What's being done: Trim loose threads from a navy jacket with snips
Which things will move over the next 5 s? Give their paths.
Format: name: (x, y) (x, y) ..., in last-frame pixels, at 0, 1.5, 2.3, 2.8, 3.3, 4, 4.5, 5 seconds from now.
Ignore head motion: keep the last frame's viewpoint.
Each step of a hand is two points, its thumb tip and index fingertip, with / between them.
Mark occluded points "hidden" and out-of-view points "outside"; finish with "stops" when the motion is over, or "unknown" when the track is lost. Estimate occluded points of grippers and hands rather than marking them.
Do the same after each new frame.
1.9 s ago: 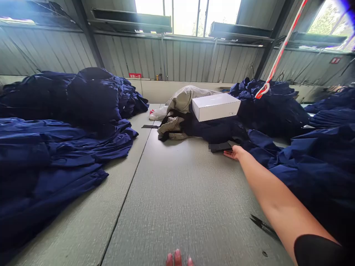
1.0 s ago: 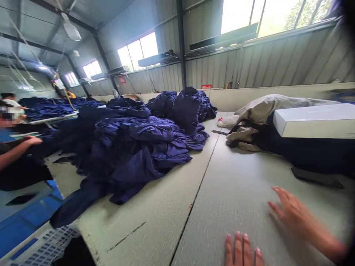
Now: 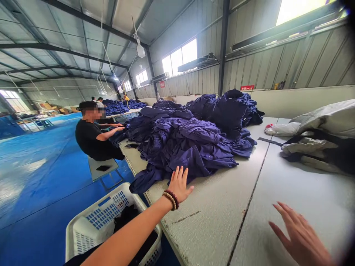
navy zip jacket: (201, 140) (197, 143) (220, 191) (248, 223) outside outside hidden outside
right hand: (272, 223)/(272, 203) (208, 157)/(208, 157) outside unknown

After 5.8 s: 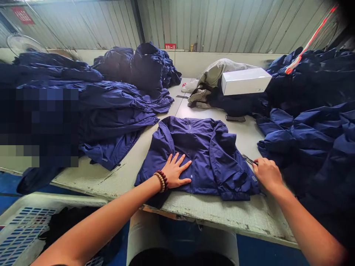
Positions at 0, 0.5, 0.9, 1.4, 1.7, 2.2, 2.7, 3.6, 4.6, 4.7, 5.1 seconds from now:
black thread snips: (251, 161) (281, 171) (244, 196) (255, 188) (252, 192) (266, 144) (246, 172) (213, 177) (215, 174) stops
left hand: (191, 183)/(191, 163) (182, 199)/(188, 174) (163, 181)/(173, 180) (151, 165)/(154, 159) (161, 183)/(166, 179) (160, 182)/(160, 171) (168, 183)/(167, 174) (196, 186)/(203, 175) (201, 171)/(199, 175) stops
right hand: (254, 164)/(255, 163) (277, 174)/(276, 172) (238, 192)/(249, 194) (247, 188)/(245, 185) (245, 191)/(243, 188) (260, 140)/(262, 143) (237, 171)/(240, 171) (208, 179)/(206, 177) (208, 175)/(206, 173) stops

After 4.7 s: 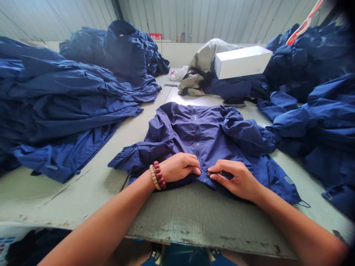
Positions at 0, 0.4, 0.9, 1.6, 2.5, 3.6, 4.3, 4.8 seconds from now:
navy zip jacket: (200, 146) (201, 146) (200, 145) (200, 145) (199, 143) (201, 148) (199, 148) (196, 152)
black thread snips: (223, 174) (224, 176) (223, 177) (222, 177) (227, 174) (224, 175) (218, 182) hidden
left hand: (199, 171)/(196, 177) (202, 173)/(199, 179) (202, 174)/(200, 180) (202, 173)/(200, 180) (201, 174)/(199, 179) (201, 178)/(200, 181) (202, 184)/(199, 184) (200, 198)/(200, 188)
right hand: (211, 177)/(209, 174) (213, 179)/(209, 176) (211, 180)/(207, 177) (210, 180)/(207, 178) (214, 178)/(212, 177) (209, 177)/(210, 179) (204, 182)/(206, 184) unknown

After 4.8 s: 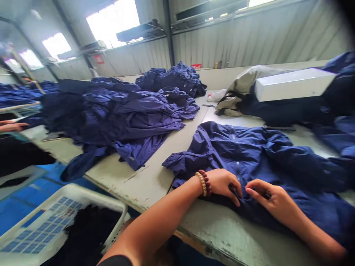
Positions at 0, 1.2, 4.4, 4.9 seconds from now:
navy zip jacket: (239, 164) (241, 167) (242, 179) (242, 185)
left hand: (242, 210)/(242, 201) (182, 193)/(184, 185) (177, 200)/(185, 175) (163, 191)/(168, 179)

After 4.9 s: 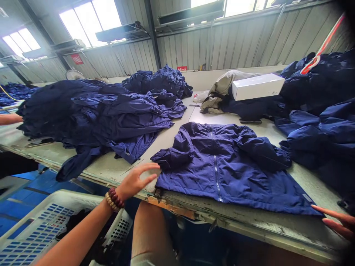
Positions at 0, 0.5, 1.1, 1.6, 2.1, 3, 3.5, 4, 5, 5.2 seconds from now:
black thread snips: hidden (296, 183) (236, 151) (236, 156) (239, 153) (246, 159) (250, 155) (250, 156) (250, 156) (261, 151)
left hand: (156, 175)/(160, 167) (173, 147)/(169, 147) (227, 146)/(221, 148) (227, 150)/(223, 150) (222, 143)/(220, 149) (226, 149)/(219, 149) (222, 150)/(220, 147) (218, 143)/(219, 141) unknown

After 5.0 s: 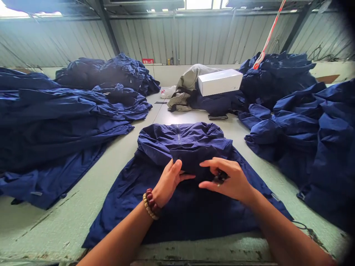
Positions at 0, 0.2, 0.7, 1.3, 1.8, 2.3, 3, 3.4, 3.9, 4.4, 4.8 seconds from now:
navy zip jacket: (188, 182) (188, 182) (187, 182) (188, 183) (187, 183) (185, 183) (182, 184) (183, 184) (184, 178) (188, 204) (192, 212)
black thread snips: (221, 177) (233, 170) (217, 175) (212, 174) (218, 170) (216, 174) (222, 162) (216, 170) (213, 158) (225, 181) (246, 205)
right hand: (202, 179)/(203, 164) (209, 171)/(214, 158) (199, 174)/(202, 170) (196, 175)/(200, 163) (207, 166)/(203, 167) (208, 161)/(209, 168) (203, 162)/(212, 164) (200, 169)/(205, 159) (208, 158)/(207, 151) (218, 183)/(214, 177) (232, 204)/(225, 198)

